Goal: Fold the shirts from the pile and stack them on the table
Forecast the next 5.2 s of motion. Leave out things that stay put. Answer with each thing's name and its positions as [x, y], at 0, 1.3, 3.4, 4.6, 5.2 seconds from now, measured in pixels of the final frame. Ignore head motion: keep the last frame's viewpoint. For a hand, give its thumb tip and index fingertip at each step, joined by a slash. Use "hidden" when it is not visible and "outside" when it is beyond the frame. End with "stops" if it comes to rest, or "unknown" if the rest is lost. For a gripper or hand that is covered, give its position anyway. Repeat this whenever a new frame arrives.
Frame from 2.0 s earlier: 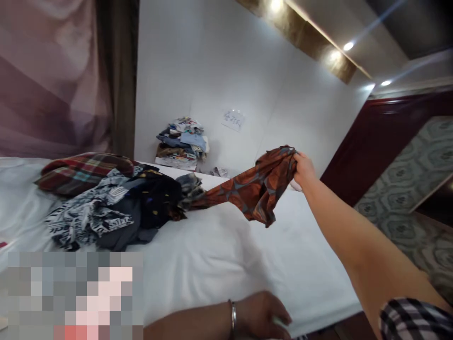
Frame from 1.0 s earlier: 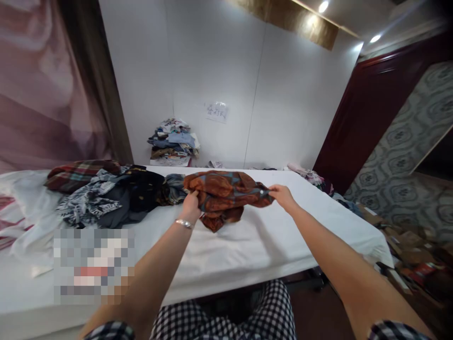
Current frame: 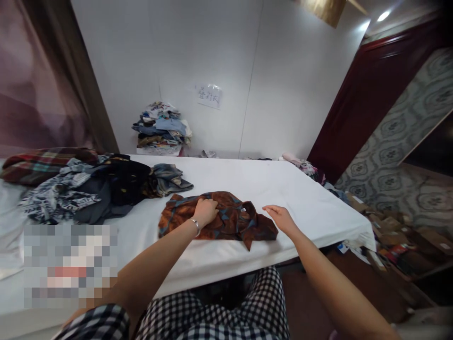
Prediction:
rust-orange and blue patterned shirt: [221, 215] [218, 218] [237, 223] [238, 197] [238, 194]
left hand: [219, 210]/[219, 209] [240, 187]/[240, 190] [229, 199]/[227, 199] [223, 177]/[222, 174] [209, 206]/[212, 205]
right hand: [265, 210]/[260, 211] [230, 200]/[228, 197] [283, 203]/[285, 200] [278, 195]/[283, 192] [243, 226]/[236, 223]

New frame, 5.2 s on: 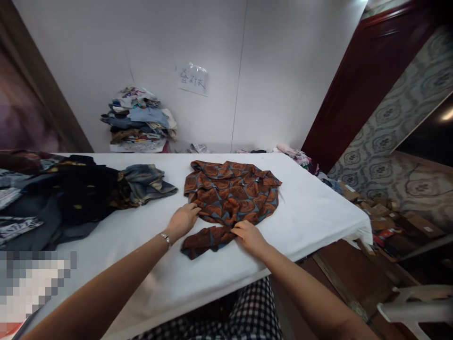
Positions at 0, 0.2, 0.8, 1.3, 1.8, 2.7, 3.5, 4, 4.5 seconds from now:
rust-orange and blue patterned shirt: [230, 198] [230, 197] [226, 212] [223, 204] [220, 214] [213, 205] [217, 213] [212, 207] [212, 205]
left hand: [197, 215]/[201, 212] [185, 211]/[192, 209] [147, 248]/[157, 235] [180, 243]/[184, 244] [172, 202]/[171, 208] [210, 253]/[211, 240] [161, 276]/[175, 261] [161, 254]/[160, 251] [168, 258]/[170, 251]
right hand: [237, 236]/[229, 233] [257, 229]/[248, 226] [311, 238]/[305, 233] [303, 193]/[298, 189] [270, 203]/[269, 203] [290, 197]/[286, 196] [306, 213]/[302, 211] [276, 189]/[275, 191] unknown

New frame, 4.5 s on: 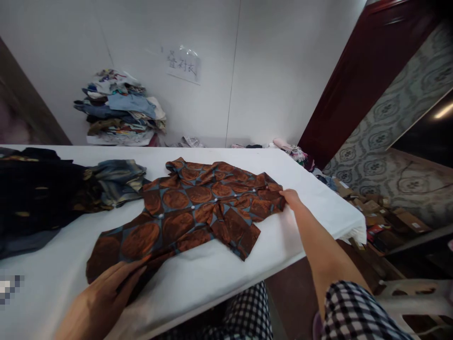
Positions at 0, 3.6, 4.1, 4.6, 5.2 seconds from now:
rust-orange and blue patterned shirt: [198, 208] [208, 202] [213, 211] stops
left hand: [141, 275]/[146, 263] [134, 233]/[138, 217] [147, 236]/[146, 230] [151, 226]/[149, 219] [180, 242]/[180, 224]

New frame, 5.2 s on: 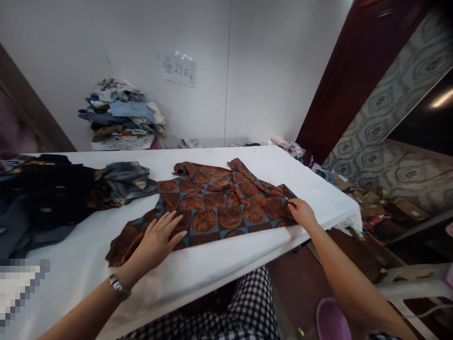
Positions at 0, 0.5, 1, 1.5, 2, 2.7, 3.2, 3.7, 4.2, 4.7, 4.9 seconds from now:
left hand: [183, 232]/[183, 217] [191, 234]/[191, 218] [191, 235]/[191, 218] [198, 225]/[196, 211] [224, 210]/[222, 211] [210, 217]/[200, 206] [176, 199]/[179, 200] [172, 230]/[185, 234] [175, 234]/[181, 238] [157, 260]/[175, 240] [155, 251]/[174, 236]
right hand: [288, 204]/[285, 202] [250, 182]/[252, 181] [251, 161]/[246, 164] [221, 252]/[220, 241] [224, 253]/[222, 239] [284, 212]/[277, 206] [286, 208]/[280, 202] [287, 212]/[279, 206] [287, 217]/[280, 206] [284, 228]/[276, 217] [289, 223]/[279, 216]

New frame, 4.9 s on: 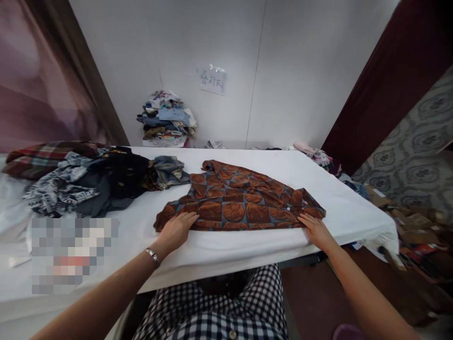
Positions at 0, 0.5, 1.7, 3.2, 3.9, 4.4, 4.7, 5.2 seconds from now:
rust-orange and blue patterned shirt: [239, 200] [240, 202] [232, 200] [233, 198] [238, 203] [236, 208] [240, 210] [234, 207]
left hand: [186, 227]/[200, 218] [189, 233]/[204, 229] [216, 221]/[217, 210] unknown
right hand: [307, 228]/[296, 219] [314, 227]/[302, 220] [323, 220]/[319, 215] [316, 216]/[312, 213] [287, 210]/[284, 203] [267, 219]/[266, 208] stops

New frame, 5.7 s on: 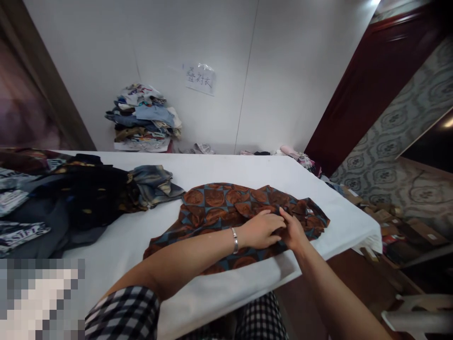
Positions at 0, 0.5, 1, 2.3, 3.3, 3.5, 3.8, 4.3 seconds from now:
rust-orange and blue patterned shirt: [230, 217] [235, 224] [235, 224] [239, 231] [232, 231] [232, 233] stops
left hand: [278, 233]/[285, 232] [203, 192]/[203, 188] [200, 180]/[197, 182] [201, 228]/[203, 232] [219, 209]/[219, 207] [224, 213]/[222, 210] [215, 207]/[213, 203] [194, 210]/[191, 211]
right hand: [281, 208]/[275, 206] [327, 136]/[317, 137] [326, 115]/[313, 116] [391, 176]/[372, 175] [291, 202]/[284, 194] [289, 204]/[281, 196] [292, 203]/[288, 205] [287, 194]/[287, 192]

